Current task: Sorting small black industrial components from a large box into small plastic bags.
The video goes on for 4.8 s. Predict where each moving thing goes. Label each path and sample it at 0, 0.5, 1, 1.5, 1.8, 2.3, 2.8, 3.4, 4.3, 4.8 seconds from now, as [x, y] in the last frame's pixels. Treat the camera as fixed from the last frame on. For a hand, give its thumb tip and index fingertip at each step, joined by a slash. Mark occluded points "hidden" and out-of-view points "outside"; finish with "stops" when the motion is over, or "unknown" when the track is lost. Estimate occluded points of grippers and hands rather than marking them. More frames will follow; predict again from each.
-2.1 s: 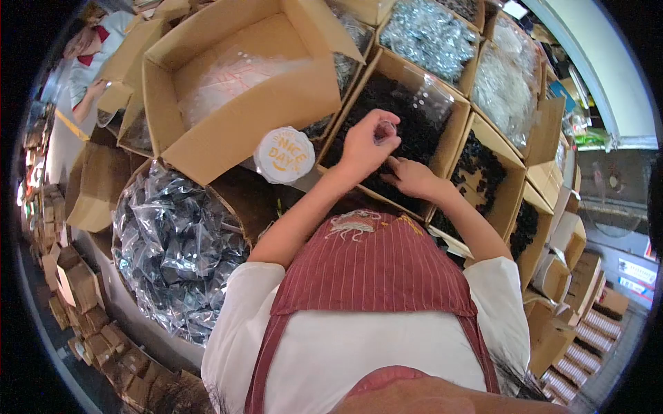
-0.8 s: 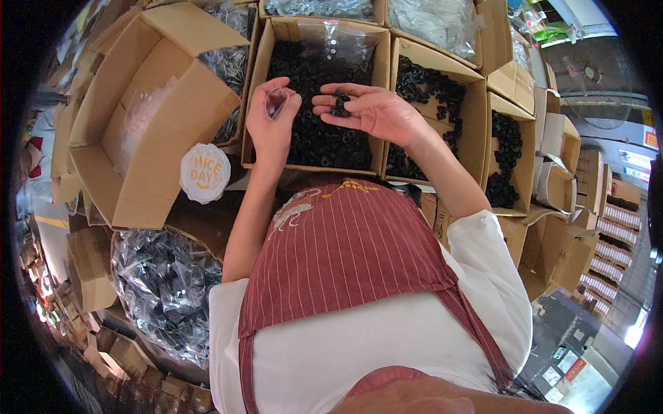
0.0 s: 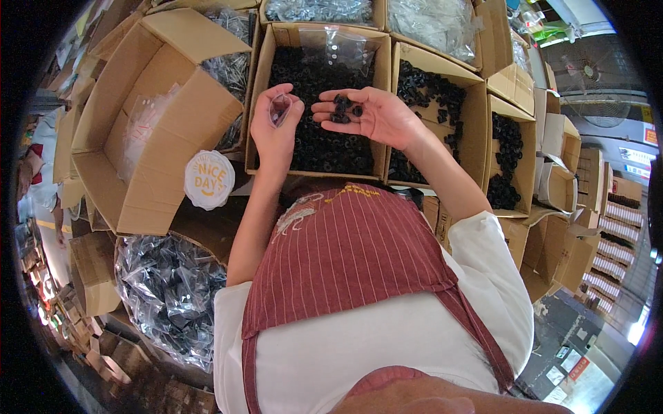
small clear zip bag: [281, 110] [286, 109] [315, 118] [310, 117] [307, 96] [293, 57] [304, 53] stops
small clear zip bag: hidden hidden hidden hidden hidden hidden hidden [161, 105] [260, 73] [320, 132]
handful of black ring components: [344, 110] [341, 111] [315, 97] hidden hidden hidden hidden hidden hidden hidden
left hand: [300, 104]/[290, 87] [303, 107]/[294, 88] [335, 129]/[327, 113] [332, 122]/[325, 98] [300, 133]/[292, 100] [160, 88]/[148, 79] [164, 119]/[162, 118] [159, 116]/[152, 121] [200, 73]/[217, 71] [300, 120]/[295, 106]
right hand: [351, 91]/[324, 98] [344, 88]/[322, 97] [319, 69]/[310, 93] [321, 103]/[314, 106] [322, 77]/[322, 70] [308, 35]/[299, 22] [343, 51]/[337, 45] [314, 75]/[306, 72] [282, 75]/[271, 37] [324, 124]/[305, 81]

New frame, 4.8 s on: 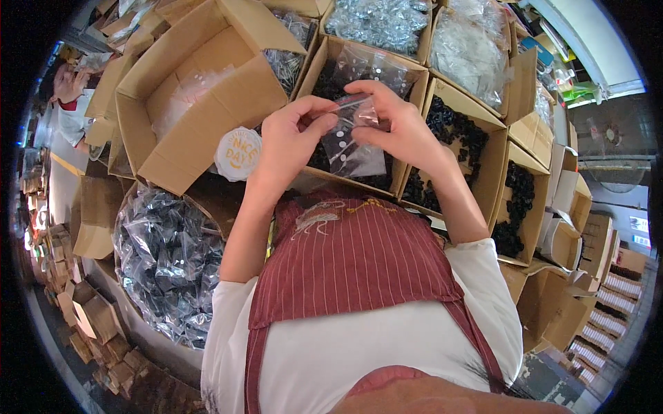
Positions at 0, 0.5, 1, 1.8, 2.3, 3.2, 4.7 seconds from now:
small clear zip bag: [352, 138] [352, 151] [344, 133] [326, 132] [319, 131] [352, 134] [321, 125]
handful of black ring components: hidden hidden hidden hidden [371, 116] [354, 121] hidden
left hand: [337, 123]/[335, 110] [343, 134]/[338, 133] [358, 144]/[343, 132] [341, 139]/[331, 116] [337, 132]/[330, 117] [366, 145]/[356, 126] [341, 126]/[333, 108]
right hand: [357, 131]/[349, 90] [364, 168]/[352, 137] [387, 145]/[359, 134] [341, 167]/[354, 149] [374, 114]/[361, 115] [368, 96]/[346, 104] [380, 107]/[358, 116]

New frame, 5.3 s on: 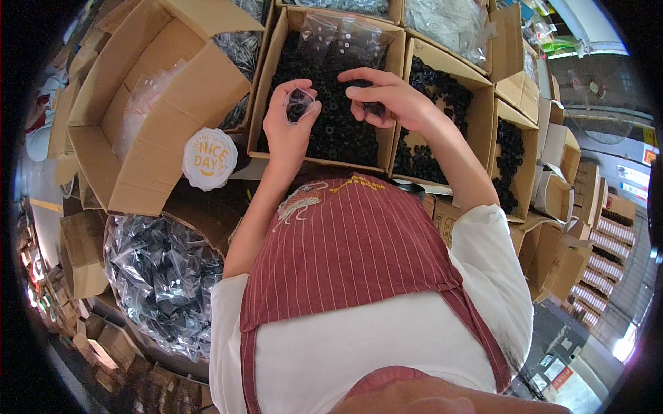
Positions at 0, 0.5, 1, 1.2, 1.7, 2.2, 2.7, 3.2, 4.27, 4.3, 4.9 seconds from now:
small clear zip bag: [298, 105] [325, 115] [316, 118] [320, 117] [337, 92] [330, 40] [358, 42] [339, 39] stops
small clear zip bag: hidden hidden hidden hidden hidden hidden hidden [150, 87] [145, 58] [143, 56] [259, 6]
handful of black ring components: [370, 102] [343, 88] hidden hidden hidden hidden hidden hidden hidden hidden hidden
left hand: [318, 104]/[307, 85] [347, 124]/[337, 100] [345, 129]/[339, 95] [347, 131]/[345, 94] [331, 130]/[323, 109] [153, 69]/[138, 59] [173, 75]/[164, 74] [143, 68]/[139, 69] [127, 59]/[128, 55] [124, 59]/[126, 56] [200, 40]/[206, 23]
right hand: [353, 90]/[342, 79] [359, 45]/[314, 66] [342, 109]/[338, 109] [347, 111]/[346, 110] [370, 59]/[363, 50] [353, 32]/[351, 25] [386, 39]/[381, 28] [359, 53]/[353, 43] [332, 64]/[328, 35] [332, 64]/[329, 32] [313, 16]/[302, 7]

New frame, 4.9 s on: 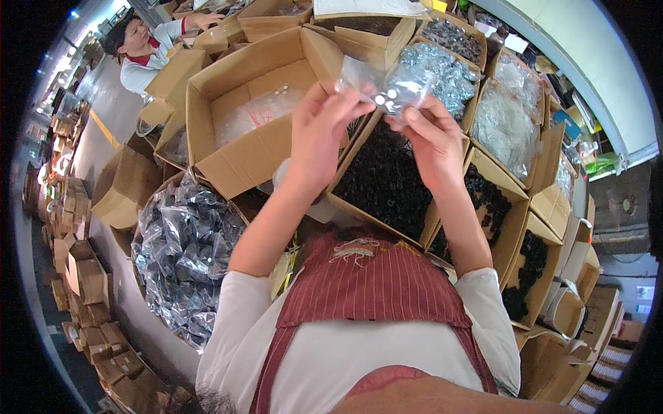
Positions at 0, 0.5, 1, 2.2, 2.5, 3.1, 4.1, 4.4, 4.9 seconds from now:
small clear zip bag: [385, 91] [401, 193] [406, 202] [409, 198] [399, 217] [373, 178] [367, 174] stops
left hand: [346, 94]/[349, 85] [392, 179]/[389, 152] [397, 179]/[396, 171] [404, 208]/[410, 177] [396, 205]/[405, 193] [385, 180]/[382, 172] [380, 174]/[380, 166] stops
right hand: [414, 112]/[408, 102] [410, 168]/[408, 143] [412, 180]/[411, 154] [431, 242]/[407, 217] [412, 232]/[396, 222] [383, 217]/[389, 213] [438, 155]/[406, 160] [425, 169]/[404, 164] [426, 180]/[403, 165]

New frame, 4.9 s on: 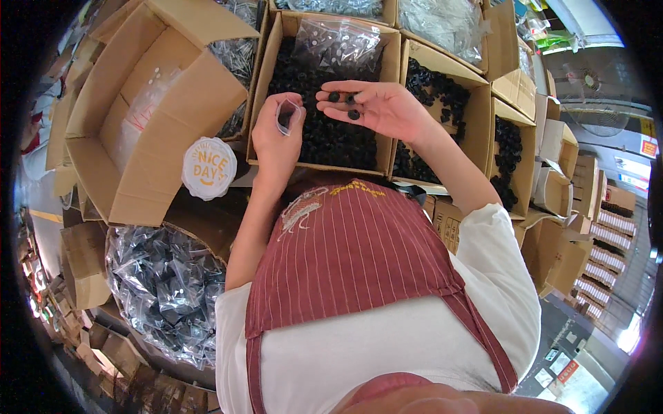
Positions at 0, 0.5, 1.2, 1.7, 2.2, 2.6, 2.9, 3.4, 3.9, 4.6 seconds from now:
small clear zip bag: [287, 117] [289, 118] [290, 118] [288, 118] [313, 122] [315, 122] [315, 119] [316, 121] [317, 119] [313, 128]
handful of black ring components: [347, 103] hidden hidden hidden hidden [339, 94] [335, 94] [330, 94] hidden hidden
left hand: [302, 109]/[297, 98] [305, 111]/[303, 102] [306, 111]/[303, 104] [305, 111]/[302, 103] [341, 123]/[335, 108] [340, 124]/[334, 104] [339, 122]/[334, 107] [342, 124]/[334, 111] [343, 123]/[336, 105] [338, 131]/[341, 107]
right hand: [360, 97]/[326, 90] [335, 99]/[341, 97] [336, 97]/[343, 111] [351, 87]/[339, 100] [330, 113]/[315, 104] [350, 59]/[308, 69] [342, 89]/[305, 65] [335, 97]/[299, 68] [333, 104]/[293, 69] [337, 115]/[340, 111]

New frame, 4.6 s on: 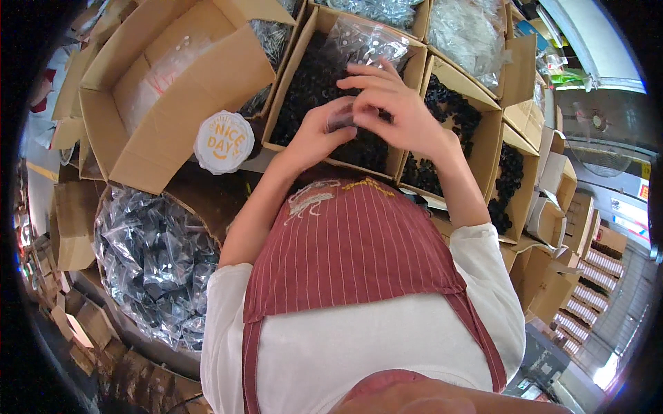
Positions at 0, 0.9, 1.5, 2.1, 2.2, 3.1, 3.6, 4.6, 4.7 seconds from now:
drink cup with white NICE DAY lid: [224, 142] [231, 138] [251, 223] [294, 319] [288, 327] [296, 345] [241, 200] [229, 137] [226, 135]
small clear zip bag: [341, 119] [333, 50] stops
left hand: [357, 130]/[363, 107] [255, 151]/[197, 118] [310, 233]/[155, 142] [340, 239]/[90, 202] [326, 239]/[79, 206] [292, 232]/[57, 232] unknown
right hand: [360, 114]/[364, 110] [322, 67]/[321, 32] [351, 79]/[359, 50] [359, 76]/[369, 47] [358, 76]/[368, 47] [358, 79]/[364, 50] [359, 79]/[366, 51] stops

